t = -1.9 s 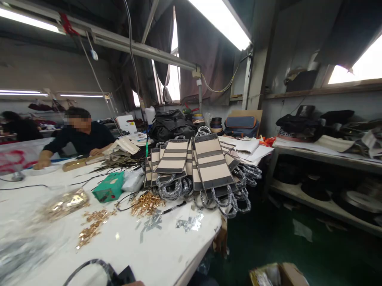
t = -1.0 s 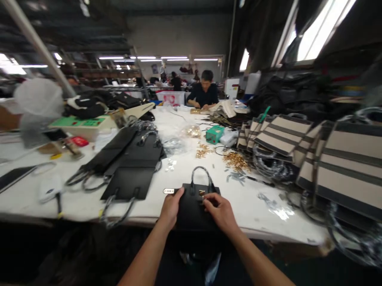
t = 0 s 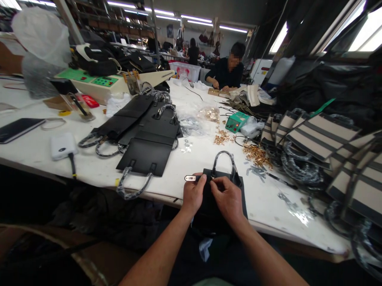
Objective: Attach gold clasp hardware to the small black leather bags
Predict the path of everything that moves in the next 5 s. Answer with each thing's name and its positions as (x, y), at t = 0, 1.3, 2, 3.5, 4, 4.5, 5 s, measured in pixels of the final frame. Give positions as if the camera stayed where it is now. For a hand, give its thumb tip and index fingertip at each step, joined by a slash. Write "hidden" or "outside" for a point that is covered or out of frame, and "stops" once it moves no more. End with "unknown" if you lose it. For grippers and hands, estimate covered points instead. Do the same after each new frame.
small black leather bag with gold clasp: (215, 203) (214, 204) (211, 207) (223, 191) (220, 198) stops
left hand: (205, 176)/(207, 176) (203, 177)/(206, 177) (204, 179)/(209, 179) (204, 181)/(208, 185) (206, 172)/(205, 172) stops
right hand: (214, 183)/(212, 184) (211, 181)/(210, 176) (210, 181)/(208, 178) unknown

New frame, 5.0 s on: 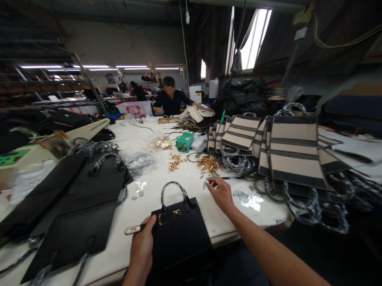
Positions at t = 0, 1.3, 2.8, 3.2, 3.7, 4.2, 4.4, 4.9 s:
small black leather bag with gold clasp: (180, 235) (184, 244) (182, 239) (182, 240) (179, 247) (179, 254) (178, 256) (177, 259)
small silver metal plate: (207, 183) (195, 205) (193, 206) (170, 241) (192, 211) (189, 215) (189, 217) hidden
left hand: (156, 217)/(156, 214) (181, 215)/(181, 209) (185, 208)/(178, 209) (188, 207)/(177, 210) (183, 214)/(182, 216) (183, 217)/(185, 215) stops
right hand: (209, 183)/(208, 182) (197, 206)/(196, 207) (196, 215)/(195, 214) (181, 237)/(178, 234) (195, 209)/(194, 211) (194, 218)/(191, 217) (194, 220)/(192, 219) (195, 221)/(191, 215)

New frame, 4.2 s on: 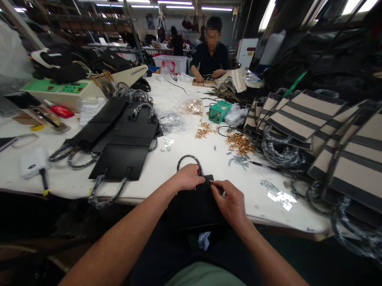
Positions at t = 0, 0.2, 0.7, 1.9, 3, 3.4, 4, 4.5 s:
small black leather bag with gold clasp: (194, 208) (193, 210) (193, 212) (202, 209) (200, 195) stops
thin black hand tool: (261, 165) (261, 165) (261, 165) (261, 165) (262, 165) (256, 159) (258, 167) (256, 169)
left hand: (204, 182)/(205, 180) (204, 182)/(206, 180) (206, 185)/(208, 180) (211, 184)/(215, 180) (208, 175)/(205, 171) stops
right hand: (215, 186)/(212, 184) (215, 188)/(212, 186) (215, 190)/(213, 183) (218, 190)/(221, 178) (264, 167)/(261, 163) (258, 160)/(253, 160) (259, 169)/(255, 163) (258, 170)/(255, 164)

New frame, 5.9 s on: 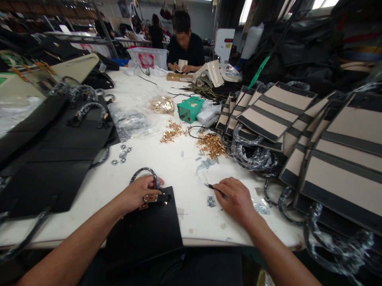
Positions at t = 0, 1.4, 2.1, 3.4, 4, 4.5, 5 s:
small black leather bag with gold clasp: (148, 225) (148, 227) (147, 228) (145, 232) (131, 247) (138, 243) (132, 244)
thin black hand tool: (217, 191) (231, 180) stops
left hand: (164, 192)/(163, 186) (164, 193)/(164, 186) (162, 194)/(163, 187) (156, 198)/(160, 191) (144, 194)/(147, 197) (122, 221)/(122, 208) (97, 216)/(109, 210)
right hand: (218, 190)/(213, 188) (218, 207)/(215, 187) (223, 208)/(216, 188) (164, 207)/(162, 199) (159, 215)/(160, 200) (162, 214)/(162, 203) (162, 215)/(163, 204)

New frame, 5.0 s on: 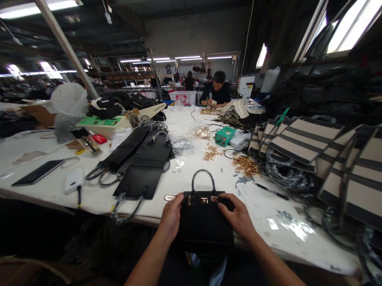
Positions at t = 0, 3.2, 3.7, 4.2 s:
beige and black striped bag panel: hidden (218, 203) (327, 188) (308, 140)
right hand: (221, 204)/(220, 198) (255, 193)/(238, 184) outside (284, 138)/(278, 141)

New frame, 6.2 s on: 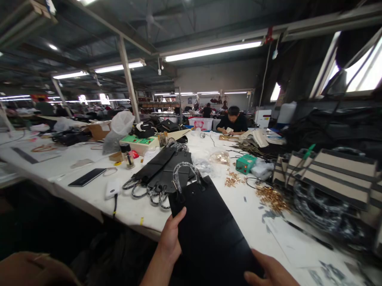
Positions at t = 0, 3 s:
flat black leather bag panel with handles: (212, 238) outside
right hand: (251, 276)/(243, 253) (309, 269)/(289, 239)

